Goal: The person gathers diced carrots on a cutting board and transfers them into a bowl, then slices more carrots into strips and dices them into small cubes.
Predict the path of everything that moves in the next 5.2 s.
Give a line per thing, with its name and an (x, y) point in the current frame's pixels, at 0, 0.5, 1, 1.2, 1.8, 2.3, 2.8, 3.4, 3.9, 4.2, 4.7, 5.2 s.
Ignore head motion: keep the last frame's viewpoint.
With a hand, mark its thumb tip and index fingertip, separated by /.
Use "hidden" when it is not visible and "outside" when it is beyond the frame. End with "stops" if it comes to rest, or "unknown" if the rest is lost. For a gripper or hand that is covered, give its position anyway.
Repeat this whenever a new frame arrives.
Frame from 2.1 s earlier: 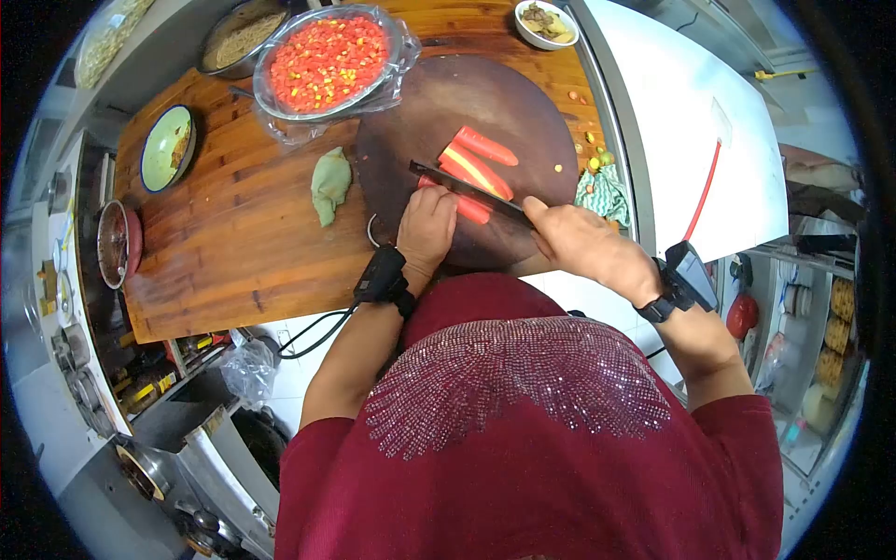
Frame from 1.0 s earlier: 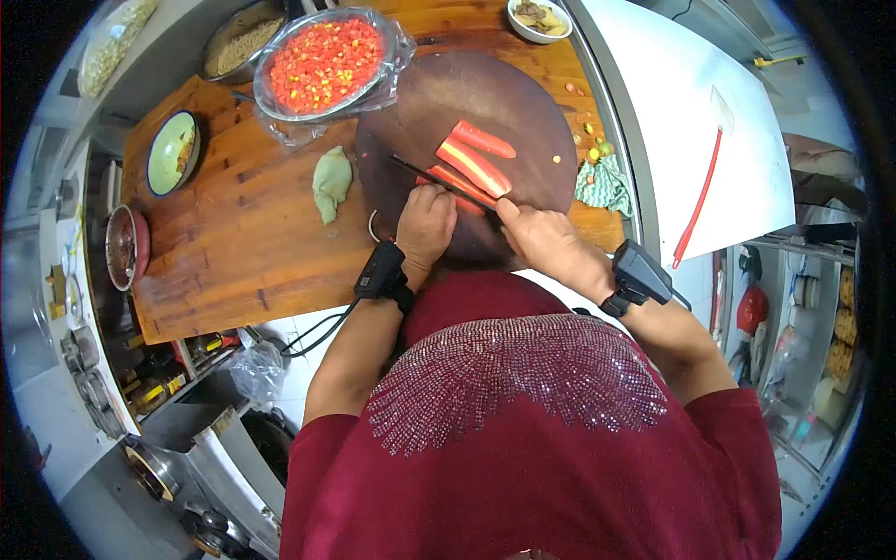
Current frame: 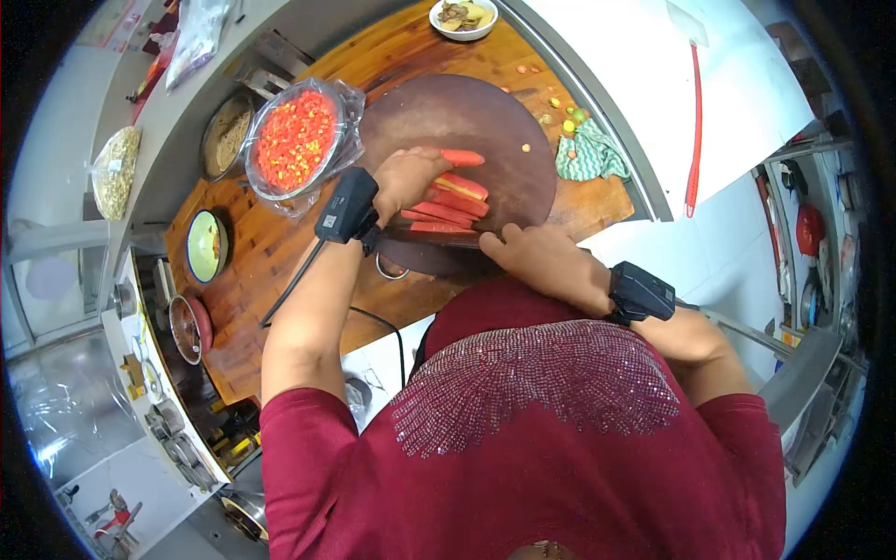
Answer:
cleaver with wooden handle: (437, 239) (437, 248) (451, 184) (449, 194) (443, 200) (442, 199) (432, 202) (434, 209) (438, 211) (440, 212) (434, 214) (435, 198)
bunch of cut carrot pieces: (441, 218) (441, 218) (460, 174) (456, 178) stops
long carrot slab: (458, 189) (456, 205) (424, 212) (444, 209) (442, 213) (443, 213) (443, 214) stops
left hand: (431, 186)/(452, 168) (432, 198)/(440, 191) (402, 227)/(407, 207) (429, 227)/(434, 208) (439, 230)/(432, 217) stops
right hand: (511, 257)/(498, 243) (507, 264)/(497, 252) (518, 212)/(509, 199) (517, 217)/(511, 204) (511, 218)/(510, 209) (520, 210)/(513, 200) (508, 215)/(507, 205) (504, 217)/(504, 207) (504, 225)/(505, 214) (510, 221)/(510, 207) (506, 220)/(499, 212) (507, 214)/(506, 203)

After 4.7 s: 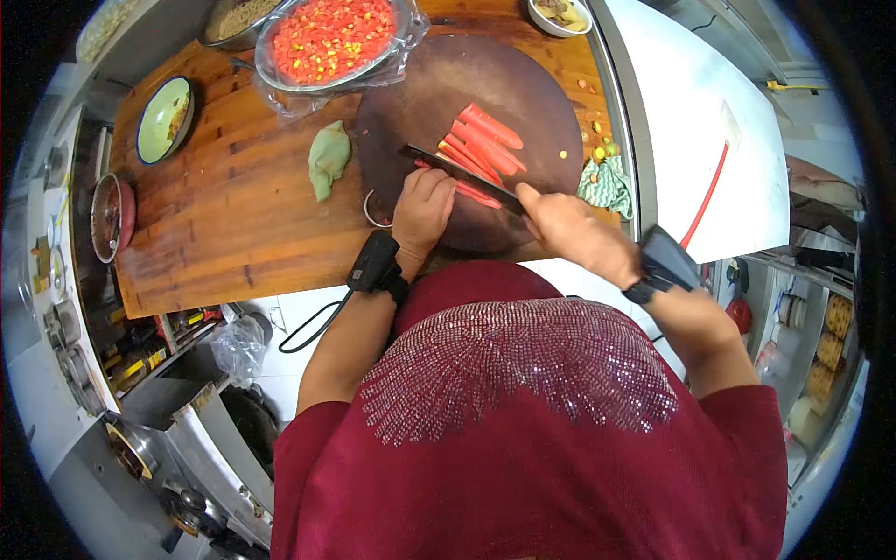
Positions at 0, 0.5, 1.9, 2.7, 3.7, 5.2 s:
cleaver with wooden handle: (465, 178) (484, 164) (494, 178) (489, 176) (466, 174) (526, 254)
bunch of cut carrot pieces: (480, 155) (489, 147) (490, 150) (488, 146) (488, 146) (505, 159)
short carrot slab: (493, 126) (493, 126) (419, 96) (466, 179) (463, 182) hidden
left hand: (450, 189)/(451, 180) (454, 192)/(459, 183) (417, 113)/(424, 84) (450, 186)/(456, 176) (449, 190)/(453, 179) (500, 175)/(519, 131)
right hand: (538, 215)/(534, 205) (547, 212)/(550, 201) (545, 222)/(553, 207) (556, 220)/(560, 208) (534, 208)/(538, 195) (594, 307)/(587, 290)

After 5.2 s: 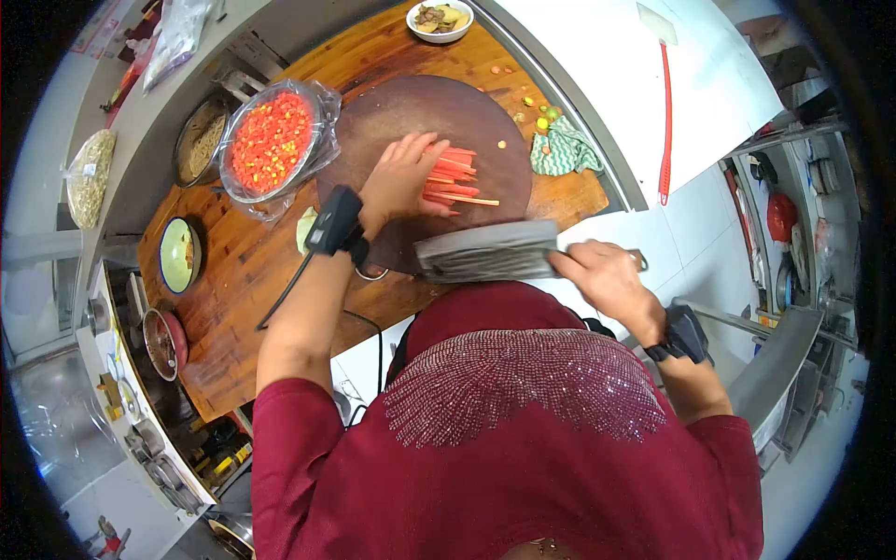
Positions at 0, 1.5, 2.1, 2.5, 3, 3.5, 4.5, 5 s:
cleaver with wooden handle: (487, 252) (419, 154) (405, 150) (401, 154) (399, 161) (388, 161) (381, 171) (386, 175)
bunch of cut carrot pieces: (448, 176) (427, 182) (431, 188) (431, 189) (428, 193) (428, 194) (420, 201) (419, 204)
left hand: (445, 193)/(441, 148) (408, 185)/(400, 175) (412, 189)/(406, 178) (413, 190)/(407, 179) (409, 189)/(404, 177) (413, 191)/(405, 180) (393, 190)/(388, 181) (392, 199)/(388, 186)
right hand: (578, 273)/(561, 260) (484, 197)/(451, 155) (462, 185)/(422, 141) (458, 189)/(418, 151) (460, 210)/(429, 164) (454, 197)/(421, 154) (432, 205)/(399, 158) (449, 223)/(415, 181)

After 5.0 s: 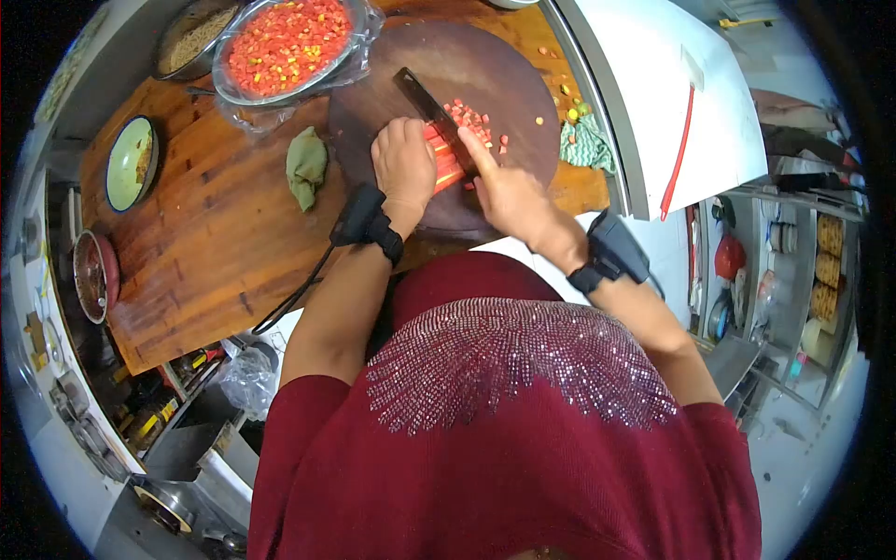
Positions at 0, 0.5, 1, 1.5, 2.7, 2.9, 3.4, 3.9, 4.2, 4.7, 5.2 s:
cleaver with wooden handle: (433, 112) (432, 115) (426, 117) (423, 120) (423, 136) (414, 127) (415, 136) (413, 143) (400, 127) (403, 137) (395, 132)
left hand: (421, 140)/(420, 125) (422, 140)/(419, 125) (422, 141)/(420, 129) (423, 140)/(419, 130) (406, 145)/(404, 134) (409, 146)/(407, 135) (409, 148)/(403, 139) (400, 149)/(396, 139) (406, 154)/(400, 147) (396, 162)/(398, 150) (395, 159)/(397, 146)
right hand: (486, 182)/(465, 128) (481, 186)/(463, 134) (476, 189)/(458, 133) (471, 197)/(455, 140) (464, 216)/(452, 153) (457, 208)/(448, 145) (449, 216)/(440, 153) (451, 214)/(438, 149) (445, 202)/(432, 140) (442, 222)/(435, 162) (436, 215)/(425, 158)

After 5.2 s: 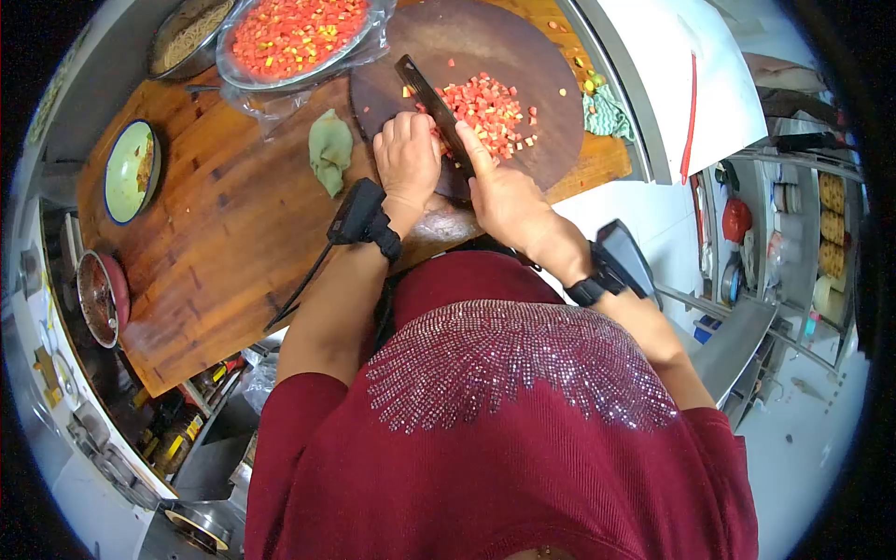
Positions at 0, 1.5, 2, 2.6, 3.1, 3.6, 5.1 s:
cleaver with wooden handle: (433, 105) (426, 111) (426, 109) (425, 109) (418, 114) (421, 121) (544, 136)
bunch of cut carrot pieces: (480, 115) (477, 112) (477, 112) (477, 112) (477, 112) (477, 112) (510, 110)
left hand: (427, 135)/(429, 121) (422, 159)/(424, 149) (425, 157)/(420, 143) (413, 162)/(404, 151) (414, 160)/(412, 151) (407, 157)/(408, 148) (446, 101)/(503, 64)
right hand: (482, 187)/(465, 130) (480, 172)/(456, 112) (490, 175)/(461, 114) (482, 174)/(461, 108) (475, 175)/(452, 118) (474, 189)/(461, 129) (606, 174)/(574, 138)

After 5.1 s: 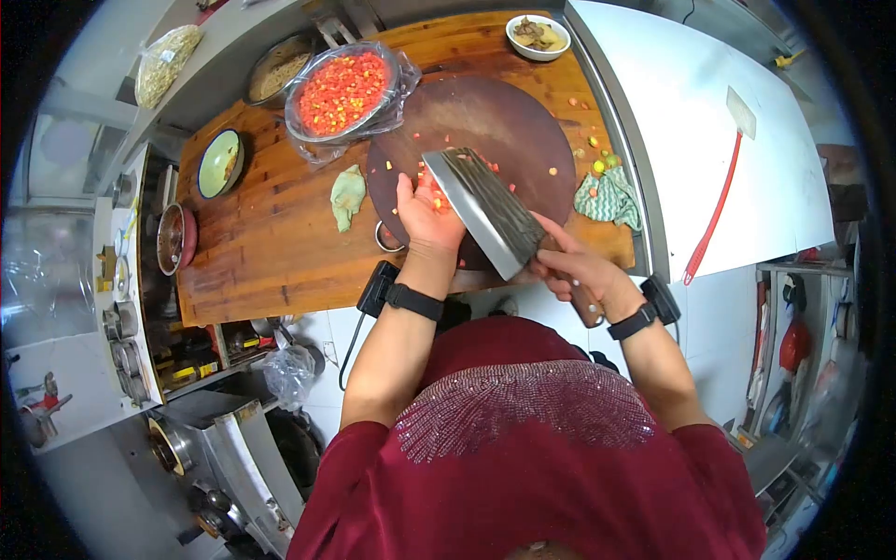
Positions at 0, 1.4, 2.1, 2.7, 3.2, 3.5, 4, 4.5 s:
cleaver with wooden handle: (483, 210) (509, 210) (479, 207) (440, 136) (344, 104) (336, 110) (498, 171) (541, 195)
bunch of cut carrot pieces: (451, 185) (462, 184) (445, 164) (419, 100) (325, 73) (331, 76) hidden hidden
left hand: (403, 173)/(452, 144) (456, 187)/(422, 173) (467, 176)/(439, 159) (429, 108)/(407, 93) (355, 85)/(326, 66) (343, 73)/(318, 61) (373, 110)/(372, 97) (444, 207)/(412, 150)
right hand: (539, 253)/(526, 215) (528, 261)/(536, 218) (489, 250)/(496, 201) (448, 190)/(465, 139) (334, 133)/(357, 100) (346, 151)/(364, 113) (513, 241)/(532, 199) (544, 253)/(566, 222)

